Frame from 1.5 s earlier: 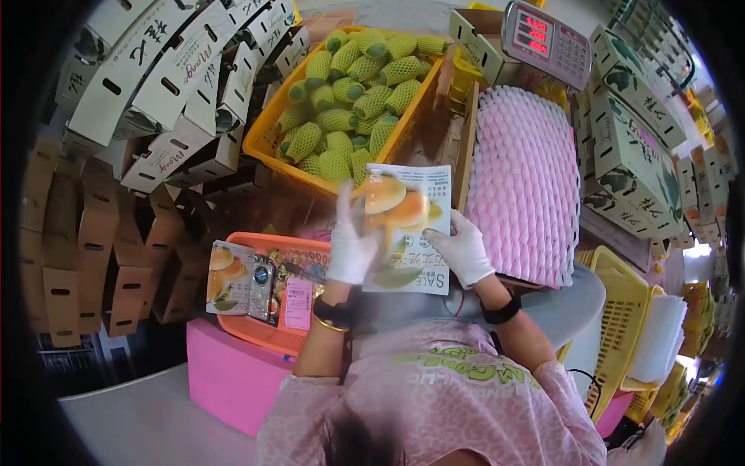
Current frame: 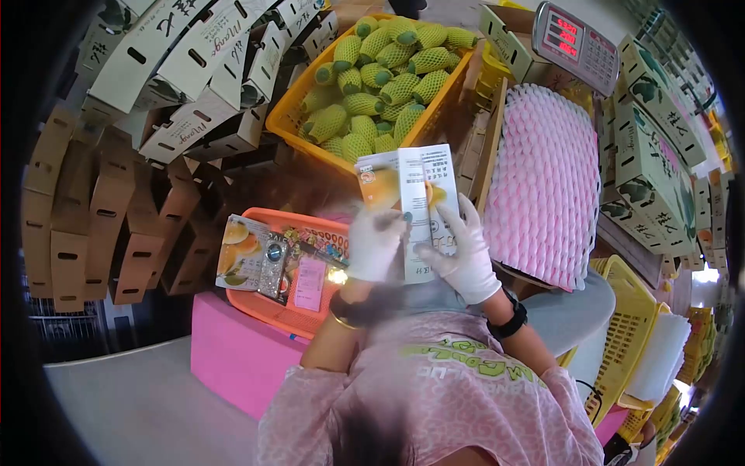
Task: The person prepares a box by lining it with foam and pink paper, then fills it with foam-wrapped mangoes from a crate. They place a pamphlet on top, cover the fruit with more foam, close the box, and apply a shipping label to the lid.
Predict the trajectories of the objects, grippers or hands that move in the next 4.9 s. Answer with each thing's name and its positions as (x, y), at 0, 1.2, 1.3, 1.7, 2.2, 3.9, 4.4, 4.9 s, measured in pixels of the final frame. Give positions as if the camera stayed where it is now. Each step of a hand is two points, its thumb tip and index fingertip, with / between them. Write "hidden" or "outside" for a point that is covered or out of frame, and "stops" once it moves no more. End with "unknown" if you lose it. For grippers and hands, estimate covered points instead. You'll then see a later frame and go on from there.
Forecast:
mango pamphlet: (426, 210) (600, 179) (593, 182) (565, 184) (567, 184) hidden hidden hidden
mango pamphlet: (380, 186) (239, 244) (242, 247) (241, 251) stops
pale green mango box lid: hidden hidden hidden hidden hidden (608, 171) (559, 168) (554, 182)
left hand: (404, 221)/(400, 214) (248, 246)/(235, 246) (242, 250)/(236, 246) (242, 190)/(223, 169) unknown
right hand: (424, 250)/(450, 195) (605, 221)/(607, 211) (600, 213)/(603, 205) (581, 209)/(601, 194) (597, 206)/(611, 181) (672, 257)/(641, 230) (624, 212)/(604, 210) (618, 220)/(597, 220)

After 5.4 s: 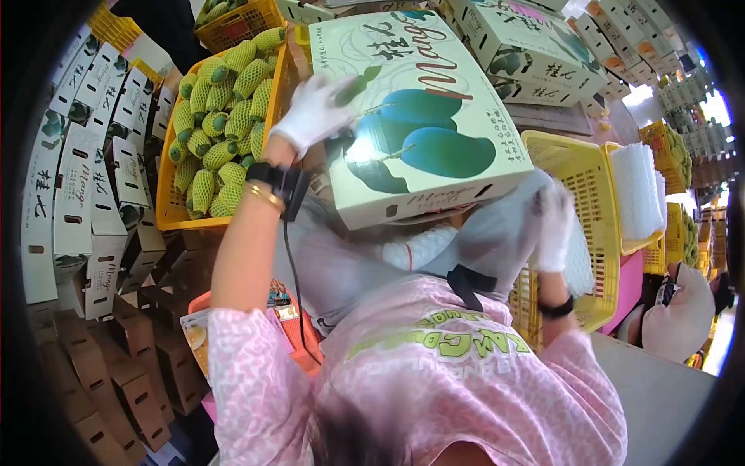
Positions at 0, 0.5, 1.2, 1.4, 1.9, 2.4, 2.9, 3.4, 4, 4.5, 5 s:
pale green mango box lid: (413, 114) (410, 116) (395, 112) (394, 114) (398, 120) (400, 111) stops
pink shipping label: (271, 333) (271, 333) (271, 333) (271, 333) (271, 333) (271, 333) (274, 329) (275, 247) (370, 159) stops
left hand: (352, 111)/(346, 79) (404, 121)/(386, 80) (379, 198)/(377, 149) (360, 172)/(357, 128) (365, 77)/(339, 55) (237, 263)/(236, 255) (258, 343)/(259, 344) (260, 272)/(261, 267) (349, 237)/(348, 226) (342, 234)/(344, 223) (340, 234)/(343, 225)
right hand: (524, 198)/(530, 182) (398, 218)/(420, 198) (461, 154)/(470, 122) (444, 133)/(455, 99) (415, 54)/(424, 33) (415, 236)/(403, 195) (501, 153)/(497, 122) (312, 275)/(309, 229) (360, 199)/(362, 178) (357, 198)/(359, 180) (356, 205)/(359, 176)

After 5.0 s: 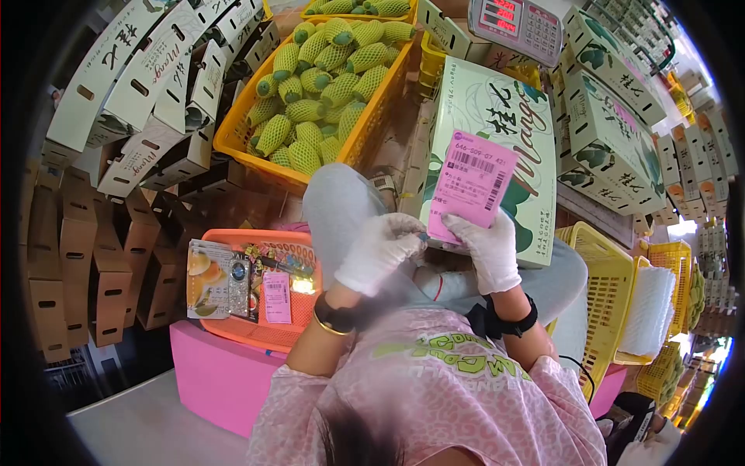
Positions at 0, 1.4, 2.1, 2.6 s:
pink shipping label: (470, 188) (526, 191) (542, 160) (544, 157)
left hand: (419, 240)/(423, 232) (488, 190)/(489, 186) (530, 181)/(524, 180) (532, 183)/(527, 182)
right hand: (446, 221)/(457, 197) (560, 176)/(566, 176) (550, 150)/(556, 147) (544, 145)/(562, 118)

